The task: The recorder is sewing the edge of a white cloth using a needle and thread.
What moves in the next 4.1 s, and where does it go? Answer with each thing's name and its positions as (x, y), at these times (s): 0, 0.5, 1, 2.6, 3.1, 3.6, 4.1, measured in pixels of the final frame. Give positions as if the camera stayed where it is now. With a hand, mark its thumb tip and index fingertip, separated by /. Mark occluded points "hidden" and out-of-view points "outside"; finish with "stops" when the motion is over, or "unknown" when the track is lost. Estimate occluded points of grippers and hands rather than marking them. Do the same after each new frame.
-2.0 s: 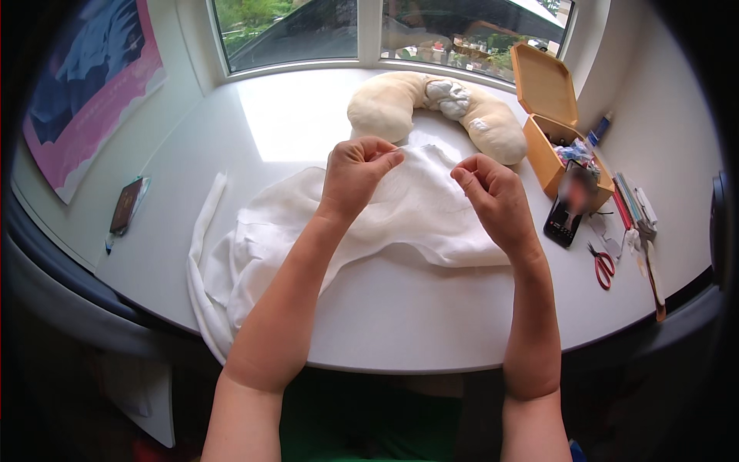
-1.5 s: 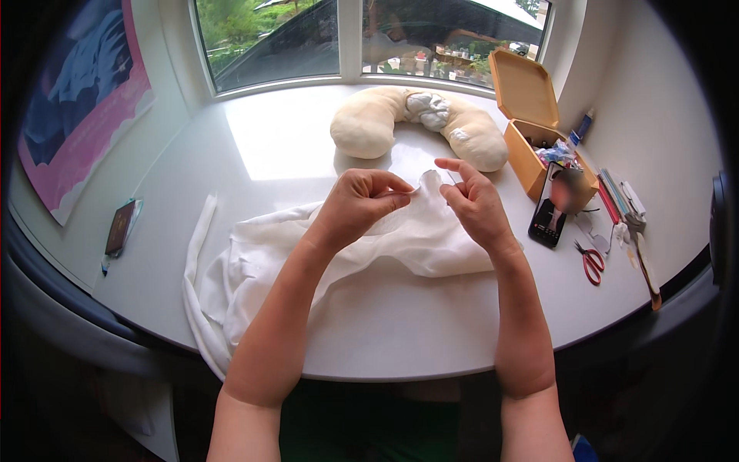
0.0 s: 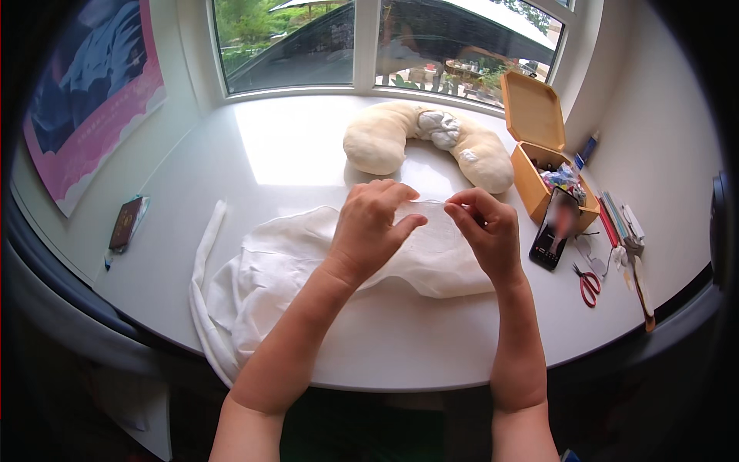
white cloth: (381, 268) (376, 270) (335, 256) (382, 259) stops
left hand: (418, 217)/(410, 201) (425, 211)/(417, 217) (430, 212)/(429, 214) (419, 206)/(422, 205) (424, 212)/(428, 210) (420, 213)/(421, 216) (422, 215)/(422, 220)

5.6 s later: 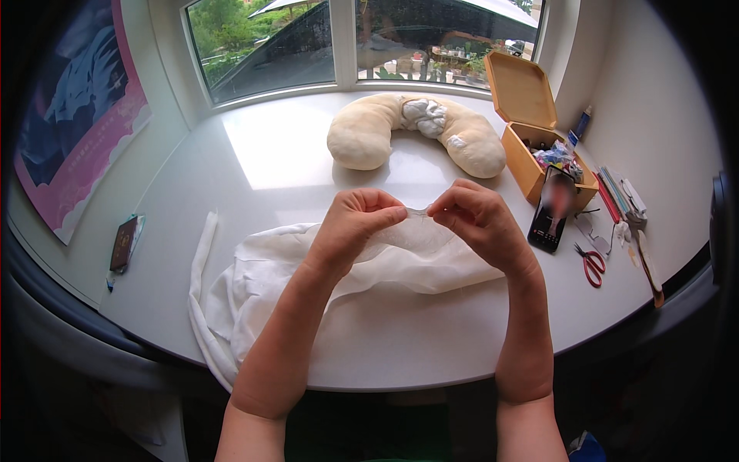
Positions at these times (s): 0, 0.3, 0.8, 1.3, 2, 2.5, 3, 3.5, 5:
left hand: (407, 211)/(405, 214) (408, 211)/(404, 213) (411, 216)/(409, 215) (406, 213)/(407, 214) (412, 215)/(413, 214) (407, 214)/(404, 214) (410, 217)/(405, 217) (409, 215)/(409, 213) (407, 228)/(399, 226)

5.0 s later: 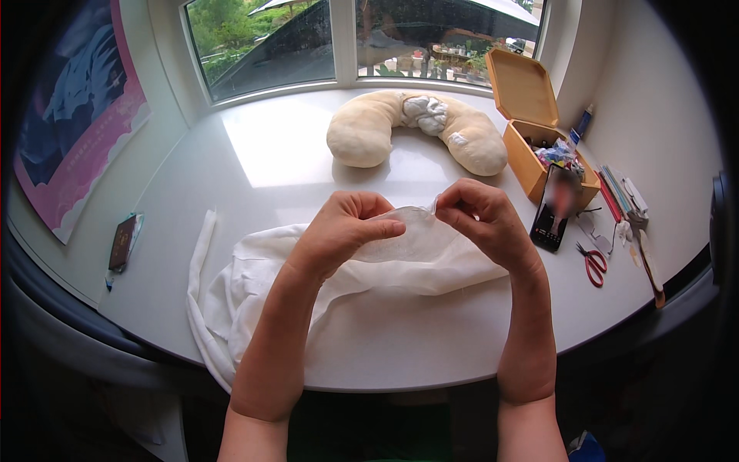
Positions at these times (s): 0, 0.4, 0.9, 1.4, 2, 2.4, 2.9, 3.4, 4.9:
sewing needle with thread: (432, 211) (424, 212) (419, 219) (424, 213) (421, 219) (428, 211) (425, 215) (418, 217) (420, 207)
left hand: (406, 227)/(398, 225) (407, 217)/(401, 216) (408, 224)/(403, 225) (405, 217)/(404, 219) (411, 218)/(411, 221) (402, 219)/(397, 219) (404, 221)/(401, 221) (406, 223)/(403, 223) (408, 212)/(409, 212)

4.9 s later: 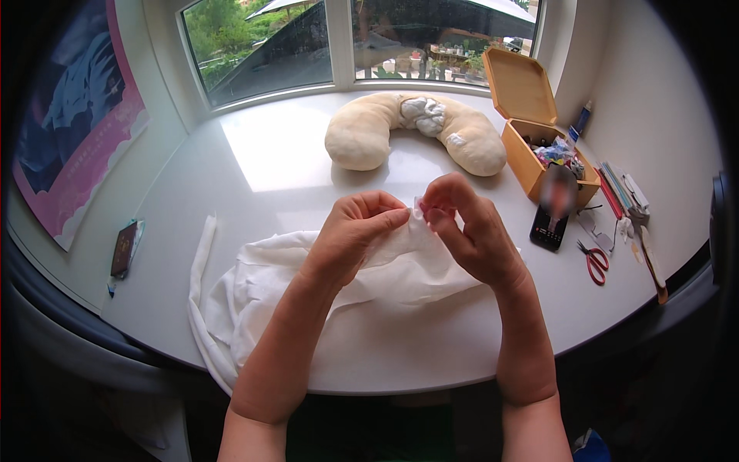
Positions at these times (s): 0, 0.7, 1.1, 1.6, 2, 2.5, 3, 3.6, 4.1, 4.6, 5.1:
sewing needle with thread: (417, 209) (402, 212) (505, 311) (593, 367) (603, 360) hidden hidden hidden hidden hidden hidden
left hand: (406, 214)/(407, 214) (385, 205)/(387, 210) (377, 200)/(377, 202) (380, 199)/(379, 203) (377, 197)/(377, 201) (374, 198)/(374, 202) (384, 201)/(382, 203) (417, 221)/(414, 223) (422, 229)/(412, 221) (409, 218)/(400, 220) (407, 216)/(403, 213)
right hand: (427, 217)/(432, 200) (406, 230)/(409, 214) (525, 306)/(513, 294) (619, 370)/(616, 360) (625, 374)/(625, 363) (564, 280)/(549, 282) (443, 179)/(437, 194) (446, 217)/(424, 194) (440, 221)/(441, 219) (445, 213)/(447, 211) (439, 211)/(441, 210)

